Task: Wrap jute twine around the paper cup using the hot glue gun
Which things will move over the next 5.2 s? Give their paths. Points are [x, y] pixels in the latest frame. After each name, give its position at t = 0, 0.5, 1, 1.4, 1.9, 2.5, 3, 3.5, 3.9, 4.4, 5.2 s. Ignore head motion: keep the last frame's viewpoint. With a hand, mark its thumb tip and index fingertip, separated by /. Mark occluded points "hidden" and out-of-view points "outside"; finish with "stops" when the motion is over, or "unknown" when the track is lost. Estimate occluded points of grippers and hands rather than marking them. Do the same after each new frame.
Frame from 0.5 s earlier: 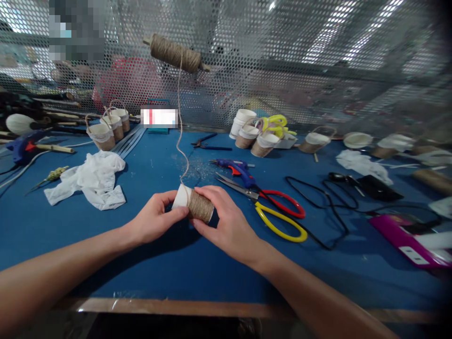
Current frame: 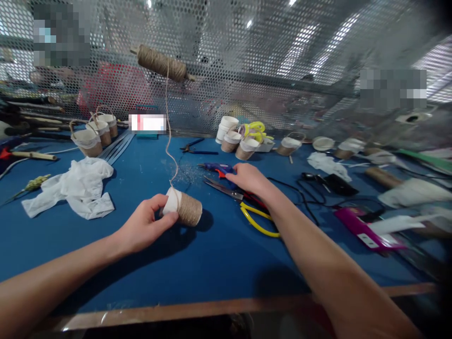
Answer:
blue hot glue gun: [222, 170] [234, 163] [232, 193] [228, 199] [228, 202] [226, 207] [226, 207] [229, 197] [229, 201] [229, 198] [229, 194]
left hand: [177, 213]/[179, 214] [176, 213]/[176, 216] [176, 213]/[179, 213] [176, 212]/[179, 215] [176, 213]/[179, 213] [178, 211]/[183, 207] [178, 211]/[184, 208] [177, 213]/[181, 211] [174, 214]/[180, 211] [176, 214]/[182, 210] [174, 215]/[181, 205]
right hand: [223, 170]/[226, 167] [224, 176]/[225, 179] [219, 208]/[228, 219] [216, 213]/[229, 226] [223, 211]/[219, 220] [222, 214]/[219, 223] [225, 212]/[219, 223] [222, 207]/[219, 214] [224, 209]/[218, 217] unknown

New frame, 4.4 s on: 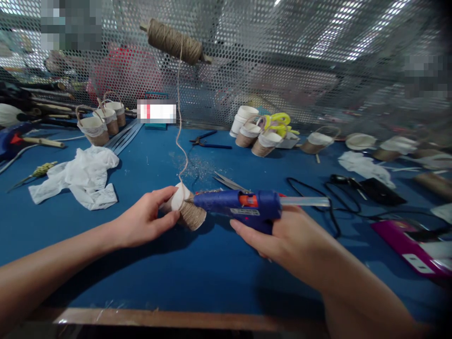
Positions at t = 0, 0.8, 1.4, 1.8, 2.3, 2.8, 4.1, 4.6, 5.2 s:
blue hot glue gun: [245, 199] [246, 195] [247, 199] [248, 202] [246, 208] [247, 206] [243, 160] [236, 173] [236, 173]
jute twine strand: [180, 129] [180, 129] [180, 129] [180, 129] [180, 129] [180, 129] [180, 129] [180, 129] [189, 129]

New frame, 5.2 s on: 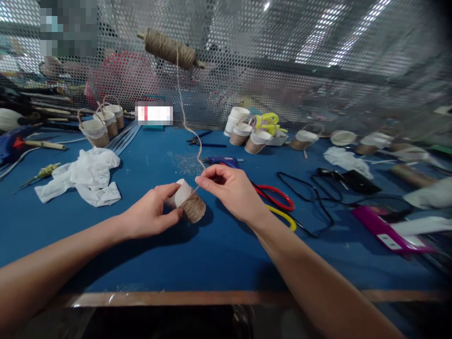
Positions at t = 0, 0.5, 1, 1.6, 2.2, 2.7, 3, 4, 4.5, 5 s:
jute twine strand: [188, 129] [186, 131] [184, 131] [185, 128] [189, 126] [186, 121] [184, 120] [186, 125] [185, 125] [182, 126]
left hand: [182, 210]/[185, 206] [186, 212]/[185, 207] [186, 212]/[185, 206] [188, 218]/[192, 207] [188, 220]/[191, 210] [195, 217]/[189, 205] [196, 210]/[192, 207] [195, 212]/[191, 209] [189, 209]/[187, 212] [187, 206]/[187, 212]
right hand: [195, 178]/[201, 182] [194, 178]/[198, 182] [191, 181]/[197, 187] [196, 180]/[202, 189] [196, 181]/[200, 192] [199, 182]/[201, 188] [194, 187]/[197, 193] [192, 191]/[197, 197] [190, 193]/[193, 197] [231, 166]/[235, 165]

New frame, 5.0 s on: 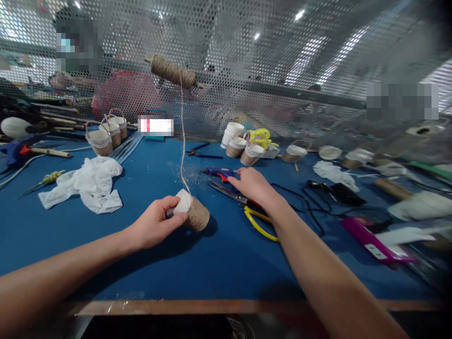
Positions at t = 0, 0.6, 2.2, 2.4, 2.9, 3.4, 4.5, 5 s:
blue hot glue gun: [225, 174] [236, 164] hidden [239, 207] [242, 201] [241, 196] hidden [239, 195]
left hand: [187, 214]/[186, 219] [186, 212]/[186, 217] [185, 209]/[192, 199] [185, 209]/[193, 199] [184, 210]/[191, 197] [184, 211]/[191, 196] stops

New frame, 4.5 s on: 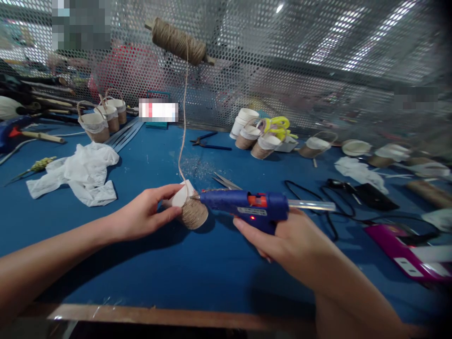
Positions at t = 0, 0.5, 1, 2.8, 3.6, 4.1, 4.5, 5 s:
blue hot glue gun: hidden [251, 196] [249, 210] [245, 210] [250, 194] [253, 204] [253, 194] [245, 180]

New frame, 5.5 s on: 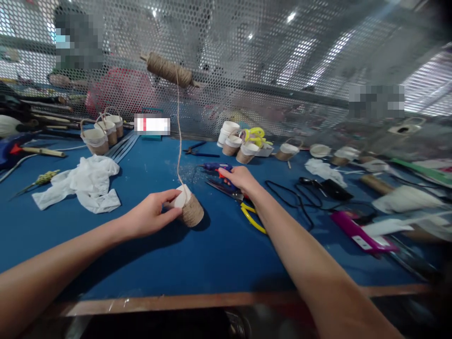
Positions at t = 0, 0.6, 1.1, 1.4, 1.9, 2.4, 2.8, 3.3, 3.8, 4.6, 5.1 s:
twine-wrapped white paper cup: [189, 206] [190, 207] [198, 214] [199, 214] [200, 215] [199, 212] [195, 217] [189, 215] [186, 215] [189, 213] [190, 214]
jute twine strand: [180, 135] [184, 134] [203, 138] [203, 138] [201, 138] [196, 137] [193, 139] [189, 138] stops
left hand: [183, 209]/[190, 205] [183, 209]/[184, 211] [189, 216]/[190, 218] [189, 217]/[190, 217] [189, 219]/[191, 221] [188, 219]/[190, 220] [188, 223]/[191, 220] [195, 218]/[193, 216] [192, 219]/[185, 214] stops
right hand: [220, 171]/[221, 170] [186, 176]/[188, 182] [205, 182]/[210, 190] [205, 184]/[209, 193] [202, 186]/[206, 195] [201, 186]/[203, 195] [197, 190]/[201, 199] [192, 195]/[197, 202] [189, 197]/[192, 204] [189, 194]/[191, 197] [190, 194]/[192, 197]

